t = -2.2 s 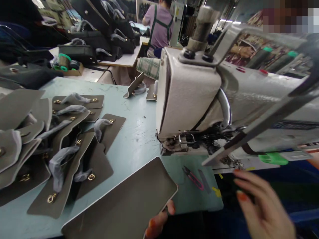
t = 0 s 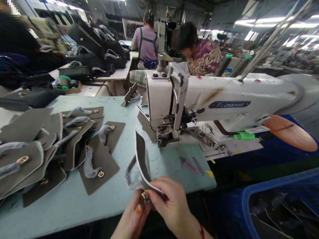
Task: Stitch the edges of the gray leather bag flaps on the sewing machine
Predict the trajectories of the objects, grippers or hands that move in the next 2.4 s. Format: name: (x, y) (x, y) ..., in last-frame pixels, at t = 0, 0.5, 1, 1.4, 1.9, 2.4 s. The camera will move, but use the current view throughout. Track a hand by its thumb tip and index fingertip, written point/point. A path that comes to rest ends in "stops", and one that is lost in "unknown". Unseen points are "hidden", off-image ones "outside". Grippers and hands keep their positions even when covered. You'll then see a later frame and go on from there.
gray leather bag flap with wrapped handle: (143, 164) (136, 152) (146, 137) (148, 140) stops
left hand: (135, 205)/(142, 188) (145, 166)/(148, 162) (151, 136)/(150, 138) (153, 134)/(150, 135) (156, 131)/(152, 130) (155, 140)/(155, 142)
right hand: (151, 190)/(148, 193) (152, 176)/(147, 183) (156, 144)/(156, 156) (157, 142)/(155, 156) (159, 140)/(155, 151) (157, 143)/(155, 154)

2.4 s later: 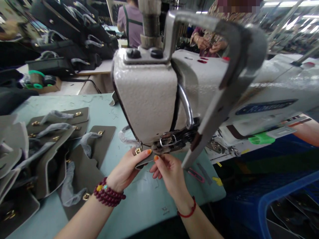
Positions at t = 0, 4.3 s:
gray leather bag flap with wrapped handle: (144, 153) (126, 171)
right hand: (155, 155)/(153, 169) (168, 166)/(162, 164)

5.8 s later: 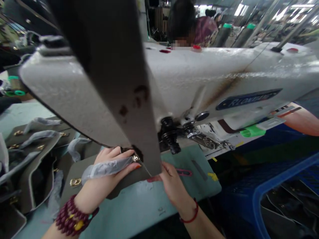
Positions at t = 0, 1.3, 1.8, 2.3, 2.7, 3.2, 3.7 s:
gray leather bag flap with wrapped handle: (106, 174) (101, 177) (101, 171) (113, 165) (119, 167) (113, 167) (115, 163)
right hand: (156, 160)/(148, 172) (149, 164)/(145, 175) (147, 158)/(141, 168) (145, 151)/(144, 168) (145, 151)/(145, 170) (149, 156)/(147, 170) (147, 153)/(145, 164)

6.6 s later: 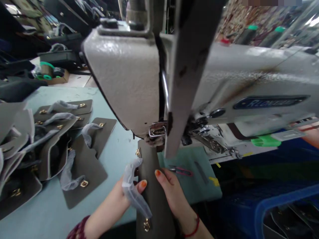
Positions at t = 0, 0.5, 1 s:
gray leather bag flap with wrapped handle: (152, 193) (150, 194) (150, 179)
left hand: (144, 178)/(142, 162) (152, 171)/(148, 165) (152, 156)/(150, 157)
right hand: (155, 171)/(150, 178) (157, 180)/(156, 195) (155, 164)/(155, 177)

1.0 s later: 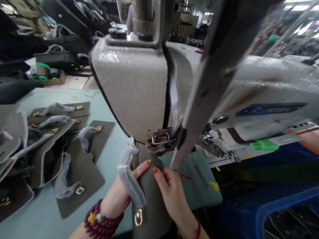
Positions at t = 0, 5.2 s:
gray leather bag flap with wrapped handle: (150, 185) (139, 163)
left hand: (152, 161)/(149, 161) (147, 147)/(144, 146)

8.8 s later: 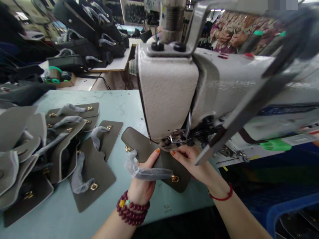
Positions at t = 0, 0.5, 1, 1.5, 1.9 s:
gray leather bag flap with wrapped handle: (156, 161) (155, 161) (156, 158) (154, 159) (150, 154)
left hand: (161, 152)/(156, 146) (163, 151)/(158, 147) (160, 145)/(160, 142) (158, 152)/(152, 143) (158, 143)/(154, 128)
right hand: (172, 153)/(177, 164) (170, 153)/(171, 163) (168, 152)/(166, 161) (165, 155)/(165, 167) (161, 155)/(161, 166)

